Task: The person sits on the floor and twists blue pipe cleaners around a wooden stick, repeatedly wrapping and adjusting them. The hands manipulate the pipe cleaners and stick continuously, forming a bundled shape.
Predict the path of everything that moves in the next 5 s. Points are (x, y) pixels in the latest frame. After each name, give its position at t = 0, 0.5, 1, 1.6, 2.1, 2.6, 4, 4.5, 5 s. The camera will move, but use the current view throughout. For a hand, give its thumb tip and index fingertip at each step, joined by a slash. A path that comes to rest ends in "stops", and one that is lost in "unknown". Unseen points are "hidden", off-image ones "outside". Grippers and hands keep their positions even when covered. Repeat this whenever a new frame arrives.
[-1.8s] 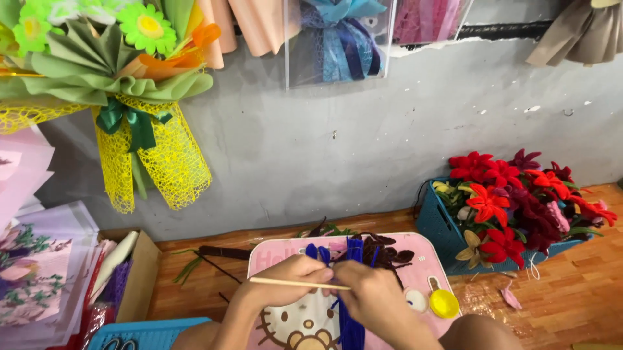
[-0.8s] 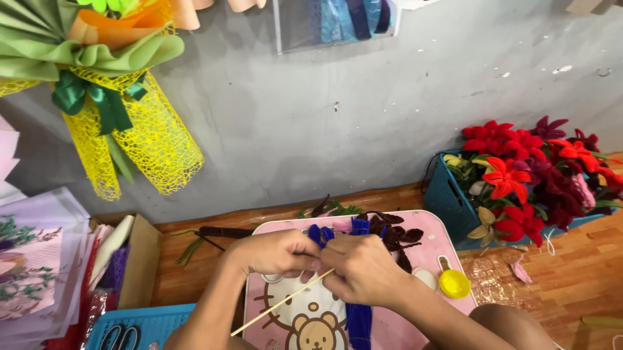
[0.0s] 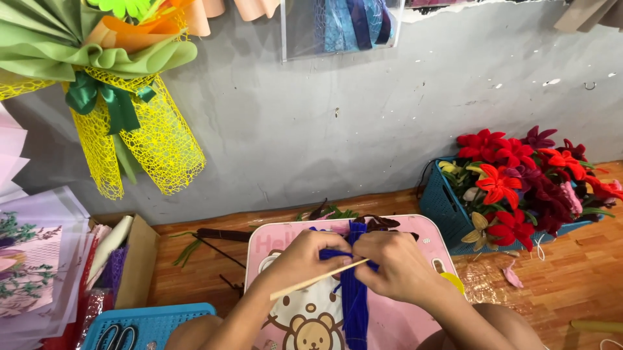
wooden stick: (320, 278) (329, 255) (335, 216) (396, 156) (392, 160) (382, 171) (351, 196) (361, 181) (377, 201)
small blue pipe cleaner bundle: (336, 255) (337, 261) (347, 255) (341, 206) (351, 220) (340, 220) (352, 265) (345, 257) (351, 230)
left hand: (354, 260)/(352, 261) (349, 255)/(348, 265) (342, 249)/(339, 254) (333, 221)/(333, 225) (344, 232)/(341, 235) (334, 225)/(332, 224) (364, 248)/(373, 235) (352, 229)/(354, 235) (343, 231)/(342, 247)
right hand: (363, 264)/(369, 264) (363, 258)/(361, 266) (355, 251)/(360, 259) (413, 192)/(400, 194) (411, 193)/(419, 217) (410, 199)/(402, 223) (384, 223)/(391, 247) (383, 216)/(379, 239) (424, 242)/(427, 256)

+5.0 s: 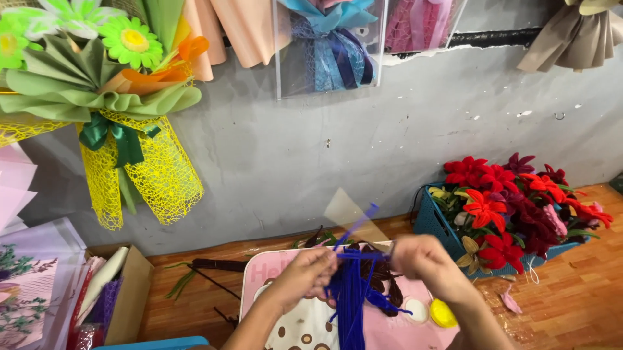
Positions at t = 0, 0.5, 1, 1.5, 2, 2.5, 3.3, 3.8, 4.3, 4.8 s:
wooden stick: (364, 225) (349, 214) (340, 220) (343, 225) (351, 317) (328, 320) (345, 212) (309, 245) (330, 214) hidden
small blue pipe cleaner bundle: (341, 253) (321, 233) (323, 248) (334, 242) (335, 263) (334, 267) (321, 241) (316, 264) (307, 238) (354, 264)
left hand: (334, 255)/(333, 270) (311, 235)/(321, 249) (320, 240)/(322, 257) (326, 248)/(324, 244) (331, 250)/(327, 261) (333, 259)/(334, 269) (319, 233)/(316, 247) (320, 245)/(321, 263) (303, 227)/(305, 237) (346, 263)/(338, 269)
right hand: (409, 263)/(411, 276) (371, 235)/(368, 243) (367, 249)/(371, 265) (374, 248)/(366, 254) (365, 316)/(367, 325) (349, 316)/(348, 324) (364, 251)/(365, 261) (341, 274)/(336, 282) (352, 245)/(351, 258) (361, 274)/(370, 284)

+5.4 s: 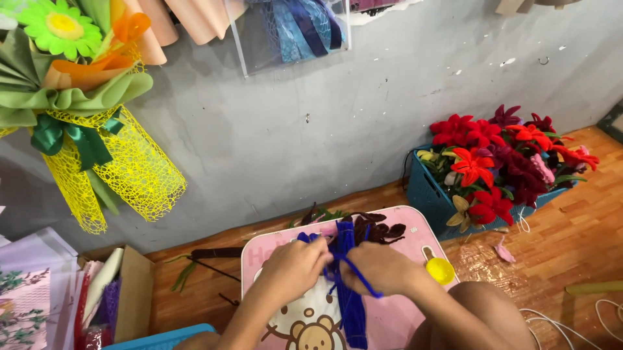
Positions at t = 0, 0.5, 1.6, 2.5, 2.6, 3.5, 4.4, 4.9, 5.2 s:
wooden stick: hidden (285, 282) hidden (320, 240) (318, 241) (318, 226) (312, 218) (320, 204) (333, 227)
small blue pipe cleaner bundle: (339, 259) (322, 267) (340, 236) (309, 234) (306, 233) (317, 240) (315, 237) (337, 222) (336, 238)
left hand: (327, 257)/(320, 256) (329, 250)/(339, 253) (318, 227)/(320, 230) (303, 220)/(313, 221) (301, 217)/(309, 221) (326, 228)/(335, 231) (323, 222)/(331, 227) (328, 231)/(338, 212) (330, 235)/(331, 222)
right hand: (342, 270)/(362, 277) (338, 280)/(339, 291) (354, 244)/(361, 250) (330, 247)/(326, 255) (327, 247)/(316, 251) (335, 243)/(340, 255) (336, 236)/(336, 247) (336, 228)/(326, 217) (336, 238)/(333, 238)

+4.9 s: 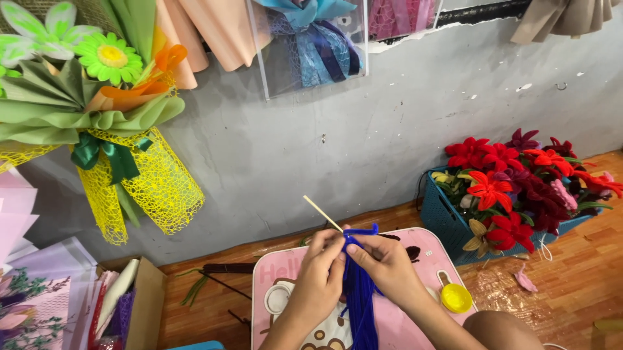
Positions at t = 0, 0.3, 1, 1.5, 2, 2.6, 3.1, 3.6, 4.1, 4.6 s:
wooden stick: (334, 224) (346, 247) (340, 241) (335, 238) (341, 249) (349, 266) (358, 256) (348, 255) (342, 250) (341, 250)
small blue pipe cleaner bundle: (350, 242) (349, 258) (352, 267) (359, 263) (379, 306) (371, 287) (372, 279) (362, 276) (358, 273) (357, 270)
left hand: (341, 251)/(351, 232) (344, 255)/(345, 241) (351, 261)/(356, 260) (355, 260)/(355, 256) (357, 284)/(357, 284) (352, 253)/(352, 255) (347, 251)/(348, 255) (341, 262)/(347, 260) (336, 257)/(338, 256) (335, 249)/(336, 255)
right hand: (349, 248)/(339, 236) (349, 258)/(346, 258) (355, 264)/(364, 274) (369, 251)/(382, 263) (378, 306)/(392, 308) (380, 280)/(402, 289) (384, 271)/(411, 278) (372, 270)/(398, 278) stops

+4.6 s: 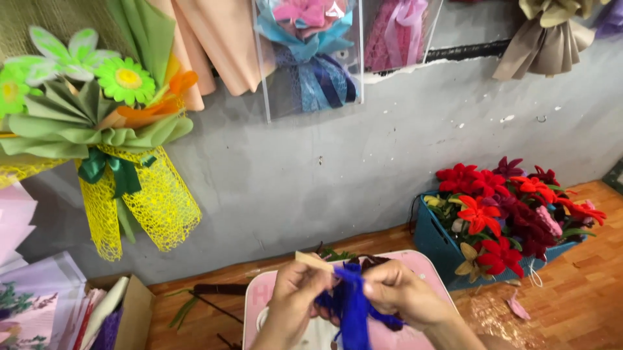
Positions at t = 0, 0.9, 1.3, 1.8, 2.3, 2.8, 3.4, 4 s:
wooden stick: (336, 270) (328, 256) (327, 257) (314, 259) (317, 265) (324, 264) (355, 279) (385, 228)
small blue pipe cleaner bundle: (351, 291) (330, 282) (332, 276) (321, 278) (326, 286) (337, 291) (337, 283) (289, 266)
left hand: (330, 269)/(331, 275) (315, 252)/(321, 259) (320, 255)/(323, 261) (299, 253)/(301, 253) (308, 261)/(307, 265) (338, 270)/(340, 281) (343, 284)/(342, 269) (298, 266)/(293, 261)
right hand: (365, 289)/(391, 299) (343, 272)/(348, 292) (347, 272)/(346, 271) (346, 276)/(348, 281) (345, 276)/(346, 279) (348, 277)/(349, 288) (357, 284)/(349, 280) (406, 245)/(408, 252)

